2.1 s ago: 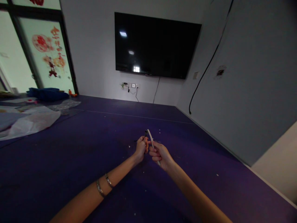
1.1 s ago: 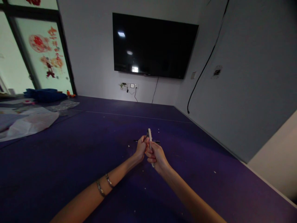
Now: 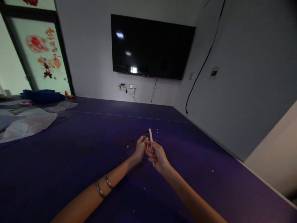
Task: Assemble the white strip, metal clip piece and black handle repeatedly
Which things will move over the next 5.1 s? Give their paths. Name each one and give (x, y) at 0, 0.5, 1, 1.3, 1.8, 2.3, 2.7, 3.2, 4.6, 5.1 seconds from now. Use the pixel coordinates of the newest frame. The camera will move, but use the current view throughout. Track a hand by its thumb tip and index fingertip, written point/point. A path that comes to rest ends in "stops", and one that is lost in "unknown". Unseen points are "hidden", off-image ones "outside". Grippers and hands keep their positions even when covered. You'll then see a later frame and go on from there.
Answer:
white strip (toothbrush): (152, 144) (151, 146) (152, 145) (155, 130) (151, 134) (150, 137) (150, 137) (151, 136) (153, 137) (153, 134)
left hand: (149, 138)/(147, 141) (148, 138)/(147, 141) (146, 136)/(145, 139) (146, 138)/(146, 139) (146, 141)/(146, 141) (146, 143)/(146, 143) stops
right hand: (150, 142)/(150, 144) (150, 143)/(150, 145) (151, 142)/(150, 144) (155, 131)/(154, 132) (152, 135)/(152, 138) (152, 136)/(152, 138) (152, 136)/(151, 138) (152, 136)/(152, 137) (155, 137)/(154, 138) (154, 135)/(154, 136)

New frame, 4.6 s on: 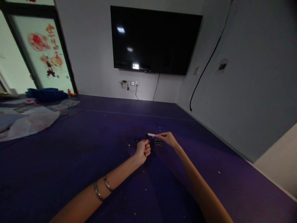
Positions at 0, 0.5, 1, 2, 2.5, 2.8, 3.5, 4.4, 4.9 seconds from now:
white strip (toothbrush): (155, 136) (156, 133) (160, 129) (150, 156) (153, 154) stops
black and gray razor handle: (146, 140) (148, 141) (146, 138) (144, 128) (146, 130) (147, 131) (146, 131) (148, 135) (152, 138)
metal clip piece (razor cartridge): hidden hidden hidden hidden hidden hidden (158, 138) (154, 130) (154, 130)
left hand: (148, 140)/(148, 142) (149, 142)/(149, 143) (150, 137)/(149, 139) (148, 127)/(147, 128) (149, 129)/(149, 131) (150, 132)/(150, 132) (149, 131)/(149, 133) (151, 136)/(149, 135) (156, 141)/(151, 140)
right hand: (157, 135)/(156, 136) (156, 134)/(156, 134) (160, 130)/(160, 131) (154, 146)/(156, 147) (157, 142)/(159, 145) (160, 140)/(160, 141) (161, 139)/(158, 139) (159, 133)/(156, 131) (158, 131)/(155, 130)

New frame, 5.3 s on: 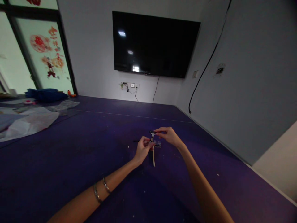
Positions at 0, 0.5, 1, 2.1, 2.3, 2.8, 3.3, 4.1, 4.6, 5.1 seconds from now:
black and gray razor handle: (151, 140) (151, 140) (149, 135) (148, 147) (148, 148) (148, 150) stops
metal clip piece (razor cartridge): (153, 132) (153, 132) (151, 129) (150, 139) (149, 140) (148, 141) (147, 141) hidden hidden hidden
small black clip piece: (136, 141) (136, 141) (136, 141) (136, 141) (137, 141) (137, 142) (138, 140) (148, 136) (158, 140) (158, 142)
left hand: (155, 143)/(149, 141) (155, 143)/(149, 142) (151, 138)/(149, 136) (137, 136)/(137, 134) (135, 141)/(136, 139) (134, 141)/(136, 142) (136, 141)/(137, 141) (148, 142)/(149, 136) (157, 147)/(158, 139) (157, 147)/(158, 139)
right hand: (156, 134)/(153, 132) (157, 134)/(153, 134) (158, 131)/(155, 127) (148, 146)/(151, 148) (147, 149)/(150, 148) (148, 148)/(150, 147) (157, 138)/(155, 140) (155, 139)/(154, 138) (161, 141)/(159, 141) (161, 142)/(159, 142)

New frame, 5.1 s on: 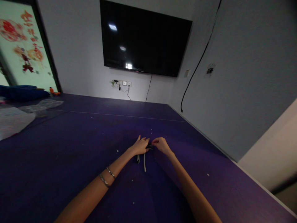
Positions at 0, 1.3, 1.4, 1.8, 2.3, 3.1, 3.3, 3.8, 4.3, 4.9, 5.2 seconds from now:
white strip (toothbrush): (144, 160) (144, 160) (144, 160) (144, 160) (144, 160) (144, 160) (144, 160) (144, 160) (146, 158) (155, 154) (165, 164)
black and gray razor handle: (138, 158) (138, 158) (138, 158) (138, 158) (138, 154) (140, 146) (143, 149) (177, 151) (187, 156) (192, 162) (197, 168)
metal clip piece (razor cartridge): hidden hidden hidden hidden (140, 143) (142, 133) (145, 134) (172, 138) (180, 145) stops
left hand: (149, 149)/(151, 140) (151, 148)/(152, 138) (150, 143)/(151, 136) (145, 136)/(143, 137) (142, 156)/(138, 154) (143, 149)/(139, 152) (145, 151)/(143, 153) (149, 157)/(144, 159) (147, 157)/(144, 158) (153, 150)/(150, 153) (161, 156)/(157, 155)
right hand: (153, 144)/(151, 143) (157, 142)/(155, 140) (158, 142)/(156, 139) (158, 143)/(156, 140) (158, 143)/(156, 140) (149, 140)/(150, 138) (145, 143)/(145, 142) (173, 145)/(173, 146) (184, 152)/(183, 152) (166, 143)/(165, 142) (158, 146)/(157, 145)

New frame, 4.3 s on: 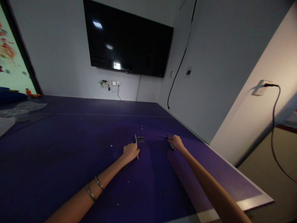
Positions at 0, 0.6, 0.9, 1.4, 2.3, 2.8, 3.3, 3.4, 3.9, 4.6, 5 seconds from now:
white strip (toothbrush): (136, 146) (142, 139) (147, 142) (176, 141) (175, 148) stops
small razor cartridge case: (141, 139) (141, 139) (141, 139) (141, 139) (140, 139) (148, 139) (158, 140) (168, 137) (178, 142) stops
left hand: (138, 149)/(136, 150) (142, 142)/(140, 144) (149, 145)/(146, 146) (140, 140)/(139, 136) (138, 142)/(140, 135) (147, 143)/(149, 134) (150, 145)/(152, 136) (145, 144)/(146, 137) (132, 143)/(133, 138) (121, 143)/(123, 138) (103, 143)/(104, 139)
right hand: (170, 142)/(169, 142) (154, 135)/(154, 135) (146, 137)/(146, 138) (175, 138)/(174, 139) (176, 139)/(176, 140) (159, 144)/(157, 135) (159, 144)/(157, 136) (168, 141)/(165, 134) (181, 144)/(176, 139) (173, 137)/(170, 132) (156, 140)/(153, 138)

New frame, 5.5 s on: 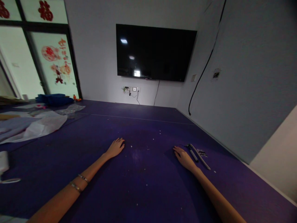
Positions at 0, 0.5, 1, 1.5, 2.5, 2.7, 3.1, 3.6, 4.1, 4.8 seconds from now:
white strip (toothbrush): (200, 157) (200, 157) (200, 157) (200, 157) (200, 157) (200, 157) (200, 157) (200, 157) (200, 157) (197, 149)
black and gray razor handle: (193, 153) (193, 153) (193, 153) (194, 152) (185, 146) (177, 142) (166, 139) (151, 141) (147, 145) (146, 142)
metal clip piece (razor cartridge): (187, 146) (187, 146) (187, 146) (189, 145) (179, 137) (170, 134) (160, 134) hidden hidden (144, 137)
left hand: (124, 145)/(125, 142) (124, 145)/(125, 141) (123, 146)/(124, 142) (123, 145)/(124, 141) (142, 141)/(144, 140) (160, 141)/(160, 146) (166, 139)/(163, 146) (150, 140)/(147, 142) (146, 143)/(145, 142) (146, 146)/(143, 147)
right hand: (175, 152)/(172, 149) (176, 152)/(172, 149) (179, 151)/(178, 144) (194, 153)/(193, 153) (185, 147)/(184, 150) (176, 144)/(175, 147) (166, 146)/(164, 145) (184, 147)/(183, 148) (201, 155)/(201, 158) (200, 158)/(204, 163)

